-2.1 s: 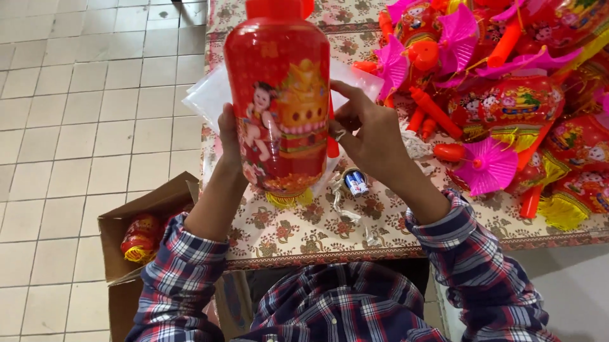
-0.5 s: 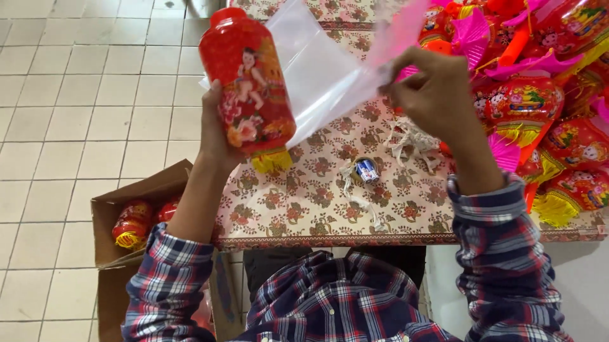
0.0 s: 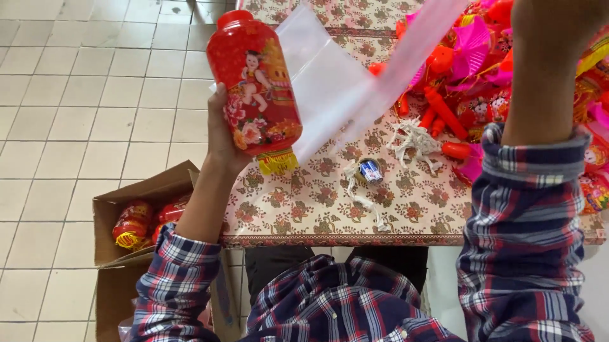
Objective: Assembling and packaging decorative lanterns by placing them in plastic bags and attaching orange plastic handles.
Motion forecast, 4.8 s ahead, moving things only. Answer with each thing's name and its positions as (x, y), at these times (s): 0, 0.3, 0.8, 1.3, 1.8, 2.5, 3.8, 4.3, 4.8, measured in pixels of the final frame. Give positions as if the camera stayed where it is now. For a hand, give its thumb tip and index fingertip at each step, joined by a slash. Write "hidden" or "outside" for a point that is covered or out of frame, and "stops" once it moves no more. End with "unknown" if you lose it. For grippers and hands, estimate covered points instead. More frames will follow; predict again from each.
red lantern with yellow tassel: (255, 85) (216, 86) (130, 131) (181, 148) (276, 185) (297, 142) (320, 108) (324, 68) (332, 49)
clear plastic bag: (365, 48) (348, 46) (321, 42) (324, 75) (324, 73) (328, 65) (329, 77) (323, 80) (327, 62)
left hand: (223, 89)/(260, 75) (181, 93)/(223, 71) (151, 162)/(195, 114) (238, 204)/(255, 137) (285, 229)/(274, 147) (275, 130)/(260, 106) (289, 189)/(283, 114) (279, 120)/(267, 123) (272, 67)/(271, 55)

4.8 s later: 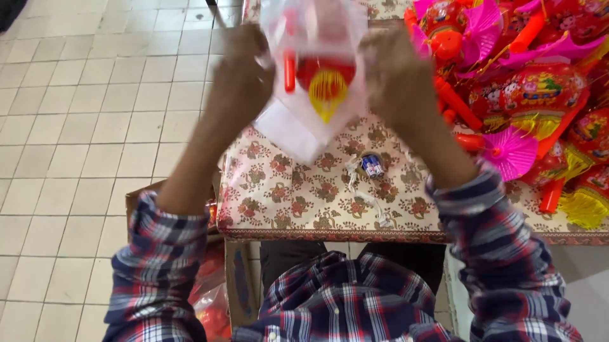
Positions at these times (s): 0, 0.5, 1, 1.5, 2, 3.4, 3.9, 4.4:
red lantern with yellow tassel: (324, 43) (323, 62) (302, 80) (289, 78) (288, 76) (305, 90) (306, 89) (265, 40)
clear plastic bag: (316, 57) (307, 82) (301, 104) (293, 104) (298, 103) (301, 102) (300, 100) (267, 46)
left hand: (264, 65)/(261, 54) (250, 88)/(237, 79) (273, 188)/(301, 166) (264, 193)/(290, 164) (267, 177)/(273, 174) (242, 146)/(218, 123) (256, 162)/(258, 138) (181, 59)/(179, 73)
right hand: (375, 52)/(367, 49) (333, 181)/(332, 179) (323, 162)/(327, 151) (407, 153)/(402, 148) (399, 123)/(397, 122) (371, 109)/(375, 113) (369, 128)/(361, 102) (322, 25)/(327, 28)

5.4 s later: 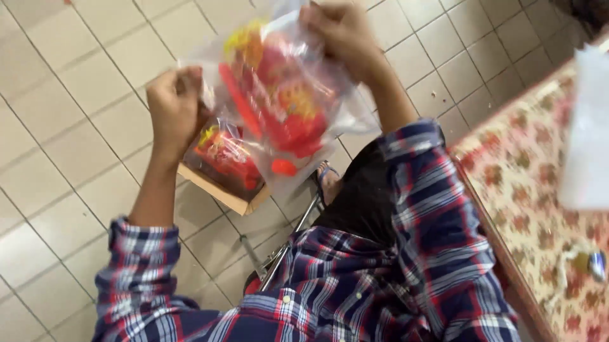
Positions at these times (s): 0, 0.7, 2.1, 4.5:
red lantern with yellow tassel: (284, 95) (228, 144) (266, 167) hidden
clear plastic bag: (281, 97) (220, 146) (271, 159) hidden
red lantern with yellow tassel: (318, 76) (318, 76) (318, 92) outside
left hand: (204, 75)/(204, 74) (236, 165)/(193, 145) (316, 69)/(303, 68) outside
right hand: (307, 19)/(310, 22) (232, 134)/(229, 108) (340, 85)/(343, 94) outside

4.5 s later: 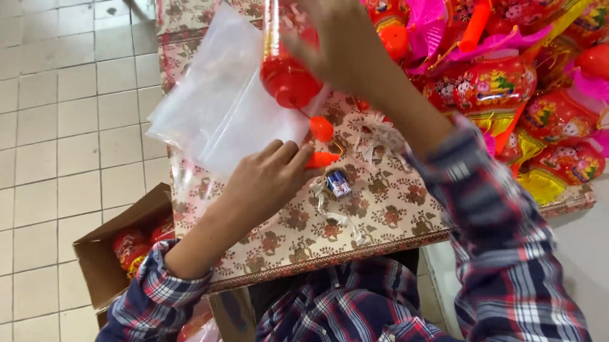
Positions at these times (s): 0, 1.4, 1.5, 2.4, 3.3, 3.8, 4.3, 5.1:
red lantern with yellow tassel: (290, 48) (305, 53) stops
orange plastic handle tube: (312, 161) (315, 167) (315, 165) (320, 160) (317, 157) (315, 172) (305, 143) (308, 147)
orange handle cap on wire: (331, 158) (332, 164) (334, 161) (337, 155) (335, 154) (333, 158) (335, 145) (351, 149)
left hand: (319, 175)/(311, 150) (319, 168)/(316, 155) (319, 166)/(321, 160) (326, 176)/(317, 158) (328, 163)/(319, 147) (316, 156)/(328, 180) (305, 149)/(320, 135) (313, 154)/(324, 136)
right hand: (280, 30)/outside (331, 169)/(329, 159) (337, 164)/(334, 154) (338, 159)/(338, 148) (338, 157)/(335, 150) (342, 156)/(332, 159) (340, 150)/(337, 140) (338, 198)/(338, 182)

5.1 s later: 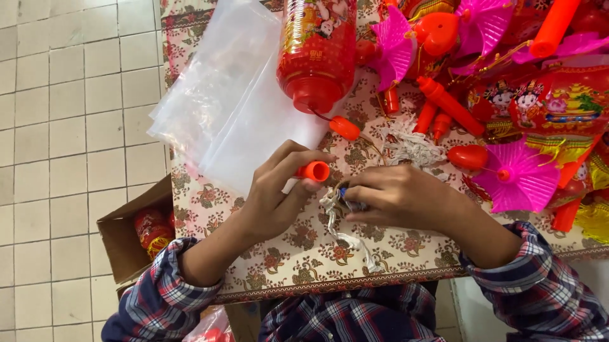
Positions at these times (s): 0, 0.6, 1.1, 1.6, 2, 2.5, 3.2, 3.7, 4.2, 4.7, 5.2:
orange plastic handle tube: (312, 171) (327, 178) (336, 188) (337, 190) (321, 180) (327, 183) (333, 188) (341, 185) (336, 179) stops
orange handle cap on wire: (367, 166) (382, 171) (382, 171) (382, 171) (378, 180) (366, 172) (349, 188) (361, 184) (360, 178) stops
pair of blue and white batteries: (348, 198) (360, 185) (366, 195) (356, 193) hidden hidden hidden hidden hidden hidden hidden
left hand: (316, 182)/(333, 155) (343, 186)/(346, 163) (350, 198)/(356, 176) (346, 200)/(353, 178) (330, 183)/(341, 169) (341, 195)/(342, 171) (344, 200)/(346, 189) (329, 188)/(342, 172) (337, 188)/(331, 166) (338, 189)/(325, 172) (335, 184)/(326, 170)
right hand: (347, 222)/(349, 201) (378, 200)/(375, 196) (364, 210)/(365, 194) (359, 211)/(359, 205) (389, 198)/(366, 172) (373, 184)/(371, 166) (351, 190)/(350, 185) (352, 194)/(357, 182) (358, 187)/(358, 171) (358, 186)/(358, 171) (359, 181)/(358, 170)

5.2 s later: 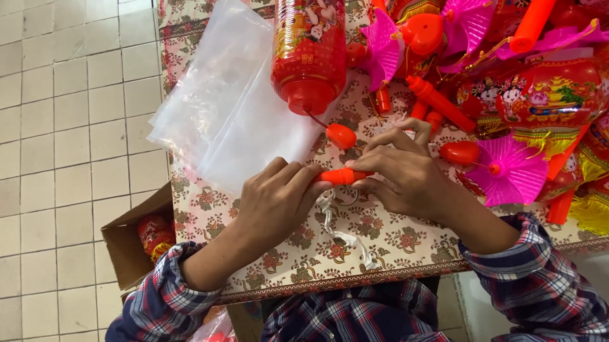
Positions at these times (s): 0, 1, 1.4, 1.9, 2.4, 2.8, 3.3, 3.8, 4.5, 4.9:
red lantern with yellow tassel: (309, 51) (309, 51) (309, 51) (309, 51) (309, 51) (309, 51) (297, 57) (281, 72) (372, 133) (362, 147)
orange plastic handle tube: (327, 177) (329, 174) (325, 182) (333, 179) (335, 179) (324, 176) (246, 170) (126, 136) (279, 109) (273, 148)
orange handle cap on wire: (353, 175) (354, 168) (355, 173) (357, 176) (358, 174) (353, 171) (267, 155) (86, 94) (281, 79) (269, 119)
left hand: (329, 183)/(321, 170) (329, 185)/(323, 164) (334, 191)/(310, 181) (325, 183)/(321, 185) (339, 192)/(332, 169) (326, 190)/(321, 164) (254, 182)/(250, 156) (150, 166)/(146, 122) (269, 122)/(303, 119) (242, 138)/(291, 163)
right hand: (353, 180)/(351, 169) (355, 177)/(354, 160) (354, 182)/(351, 165) (350, 179)/(354, 168) (350, 186)/(353, 162) (382, 192)/(344, 151) (321, 126)/(327, 57) (296, 111)/outside (459, 83)/(374, 68) (425, 97)/(348, 99)

